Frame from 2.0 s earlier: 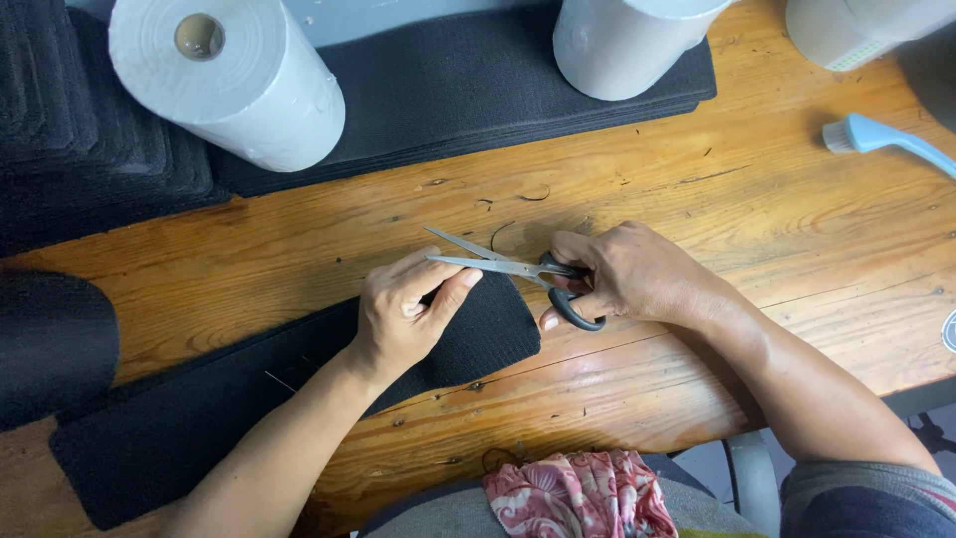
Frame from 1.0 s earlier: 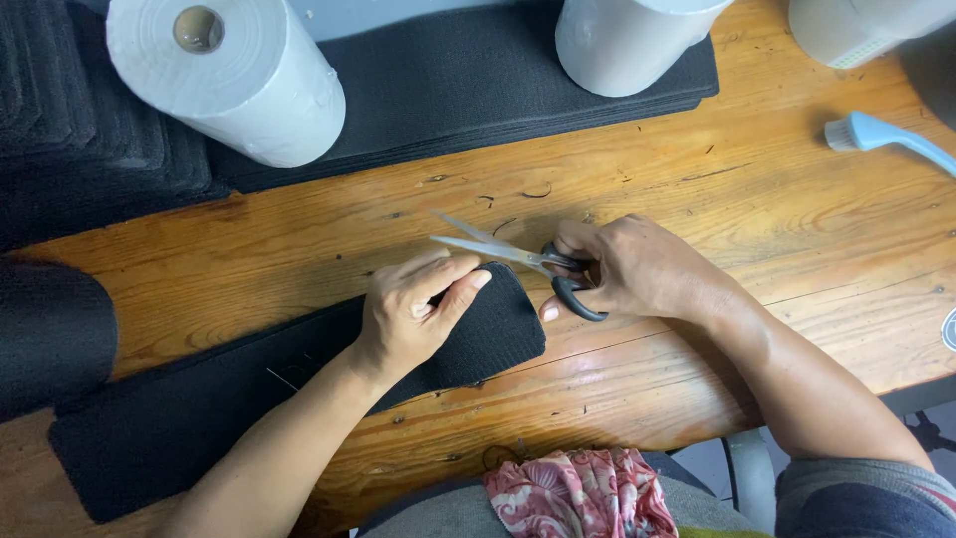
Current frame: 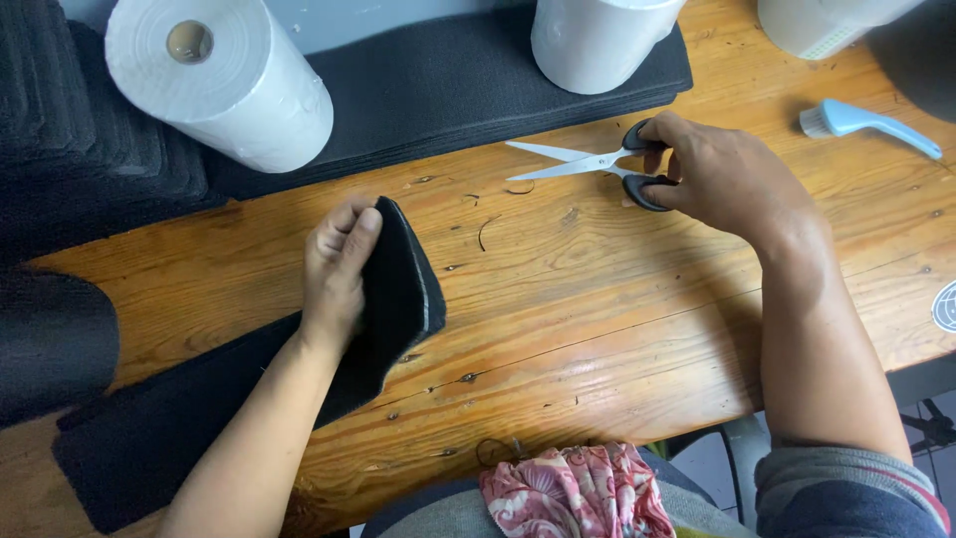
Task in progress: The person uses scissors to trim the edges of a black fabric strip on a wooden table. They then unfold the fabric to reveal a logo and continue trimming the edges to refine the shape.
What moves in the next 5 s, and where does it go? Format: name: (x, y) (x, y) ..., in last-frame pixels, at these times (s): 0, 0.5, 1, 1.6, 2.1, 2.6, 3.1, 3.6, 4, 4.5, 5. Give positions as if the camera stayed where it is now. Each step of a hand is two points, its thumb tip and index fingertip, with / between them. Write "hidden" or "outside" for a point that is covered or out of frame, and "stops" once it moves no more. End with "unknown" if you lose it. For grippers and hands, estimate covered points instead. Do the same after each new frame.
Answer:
black-handled scissors: (600, 161) (605, 159) (585, 170) (593, 202) hidden hidden hidden hidden hidden hidden hidden
black fabric strip with logo: (251, 381) (240, 382) (270, 377) (303, 385) (438, 269) (492, 209) (485, 205) (487, 209) (486, 210) (483, 195) (483, 194)
left hand: (370, 216)/(384, 216) (342, 188)/(344, 214) (415, 218)/(424, 227) (493, 259)/(488, 240) (319, 326)/(295, 272) (261, 291)/(234, 262) (224, 266)/(200, 254) (216, 263)/(209, 279) (225, 263)/(204, 283) (229, 260)/(207, 283) (228, 257)/(211, 267)
right hand: (642, 191)/(643, 152) (649, 174)/(650, 139) (621, 184)/(630, 159) (506, 281)/(529, 291) (642, 149)/(667, 173) (716, 123)/(736, 155) (716, 156)/(712, 171) (712, 170)/(693, 159) (708, 170)/(689, 156) (705, 158)/(687, 151) (704, 150)/(688, 144)

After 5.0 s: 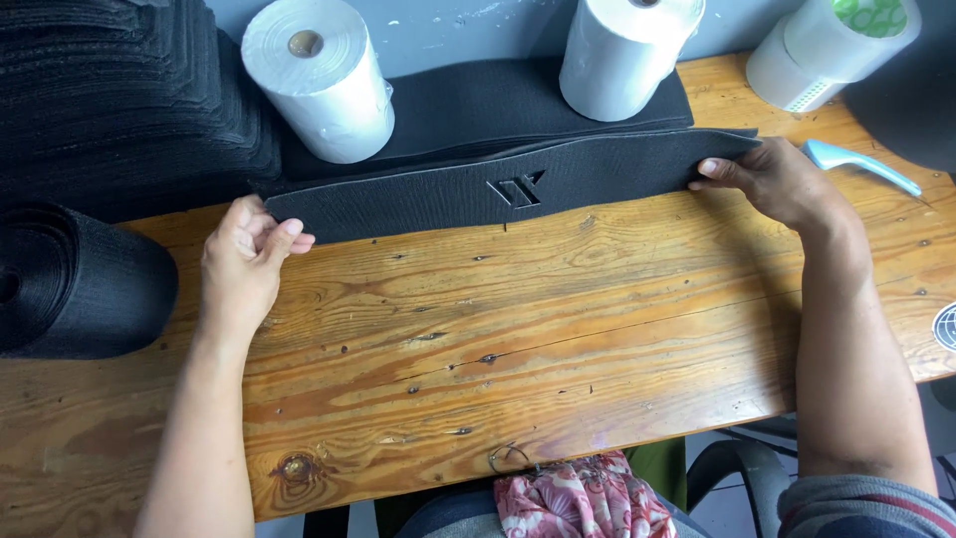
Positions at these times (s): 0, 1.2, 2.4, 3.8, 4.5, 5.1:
left hand: (292, 221)/(277, 228) (279, 213)/(258, 236) (282, 210)/(265, 234) (275, 213)/(257, 225) (290, 243)/(276, 261) (281, 224)/(260, 244)
right hand: (704, 168)/(690, 167) (695, 167)/(690, 181) (696, 165)/(692, 181) (697, 162)/(699, 184) (704, 170)/(718, 191) (698, 168)/(699, 171)

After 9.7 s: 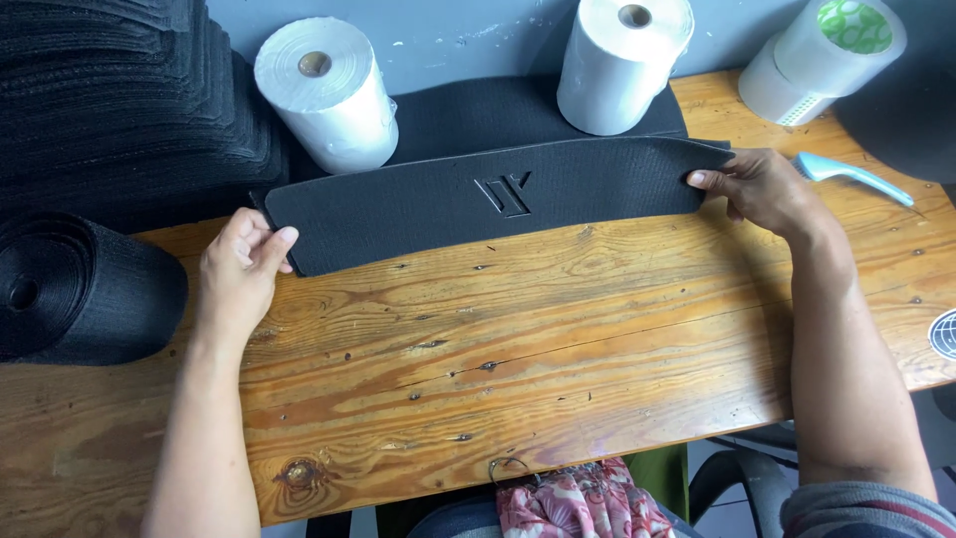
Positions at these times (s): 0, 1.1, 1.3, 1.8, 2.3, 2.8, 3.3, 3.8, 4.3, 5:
black fabric strip with logo: (503, 193) (496, 198) (504, 198) (504, 205) (512, 204) (518, 217) (520, 235) (516, 240) (516, 239) (522, 180)
left hand: (291, 233)/(271, 248) (277, 221)/(252, 244) (285, 223)/(284, 210) (297, 239)/(278, 247) (296, 251)/(280, 216) (310, 282)/(304, 243) (311, 287)/(307, 243) (490, 235)/(489, 203) (528, 215)/(491, 217) (525, 146)/(525, 131)
right hand: (690, 181)/(688, 186) (692, 181)/(728, 192) (702, 178)/(738, 188) (691, 180)/(728, 192) (704, 173)/(722, 189) (707, 173)/(713, 178) (700, 181)/(703, 181) (698, 179)/(690, 173) (694, 174)/(697, 175) (718, 122)/(716, 112)

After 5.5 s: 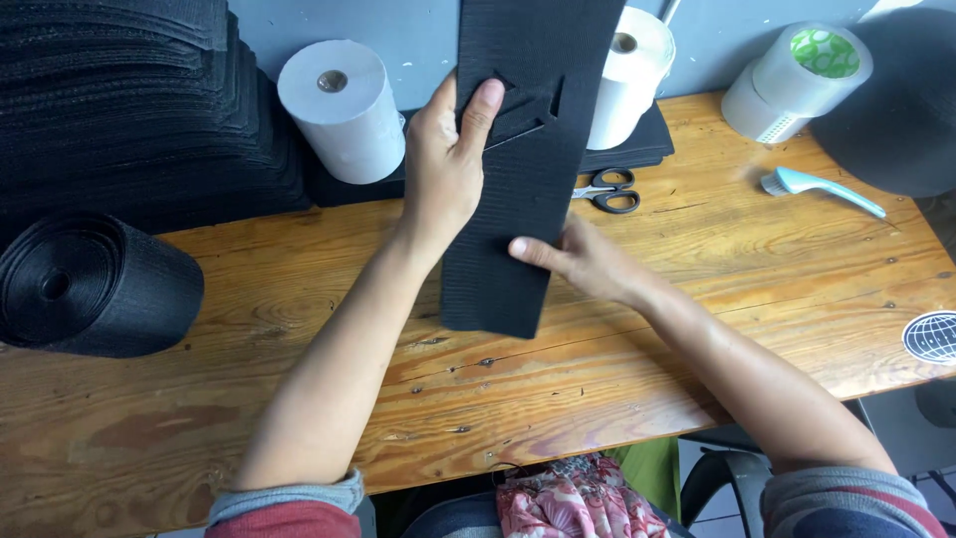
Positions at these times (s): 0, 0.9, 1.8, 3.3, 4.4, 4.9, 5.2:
black fabric strip with logo: (523, 114) (402, 161) (471, 211) (473, 207) (477, 198) (464, 201) (464, 202)
left hand: (492, 85)/(504, 64) (289, 141)/(280, 136) (300, 242)/(291, 242) (266, 226)/(261, 259) (264, 218)/(258, 228) (250, 217)/(247, 225) (244, 216)/(246, 226)
right hand: (517, 246)/(504, 219) (591, 239)/(598, 217) (652, 200)/(661, 187) (657, 187)/(660, 187) (669, 171)/(671, 173) (658, 172)/(652, 167) (659, 174)/(654, 172)

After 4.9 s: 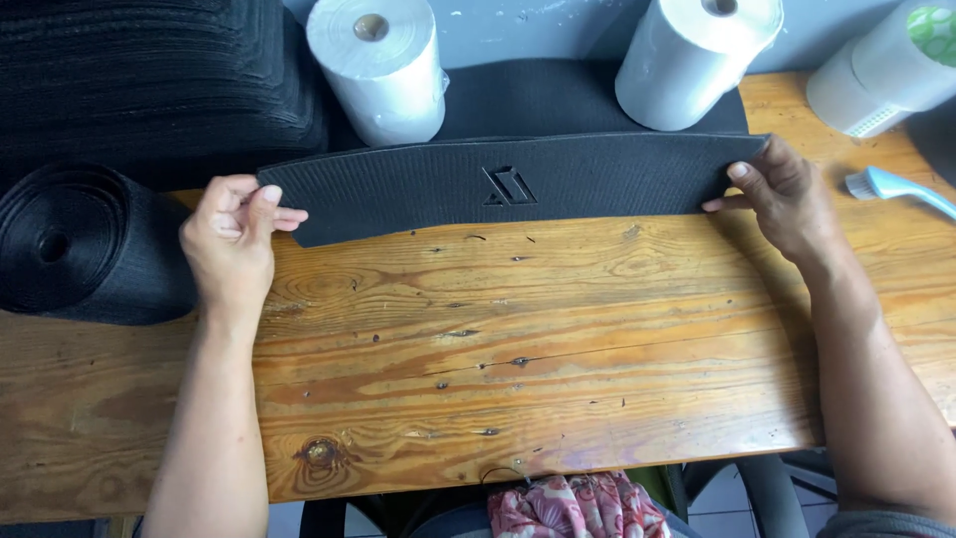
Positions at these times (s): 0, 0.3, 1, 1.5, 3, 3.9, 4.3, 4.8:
black fabric strip with logo: (509, 184) (509, 184) (490, 192) (490, 196) (523, 200) (535, 191) stops
left hand: (269, 186)/(265, 194) (263, 184)/(264, 195) (248, 183)/(243, 183) (251, 184)/(246, 186) (293, 198)/(284, 194) (300, 191)/(287, 197) (304, 194)/(296, 200) (303, 191)/(294, 192)
right hand: (734, 166)/(726, 159) (734, 168)/(728, 165) (716, 187)/(724, 196) (715, 186)/(730, 196) (743, 180)/(741, 179) (756, 172)/(758, 175) stops

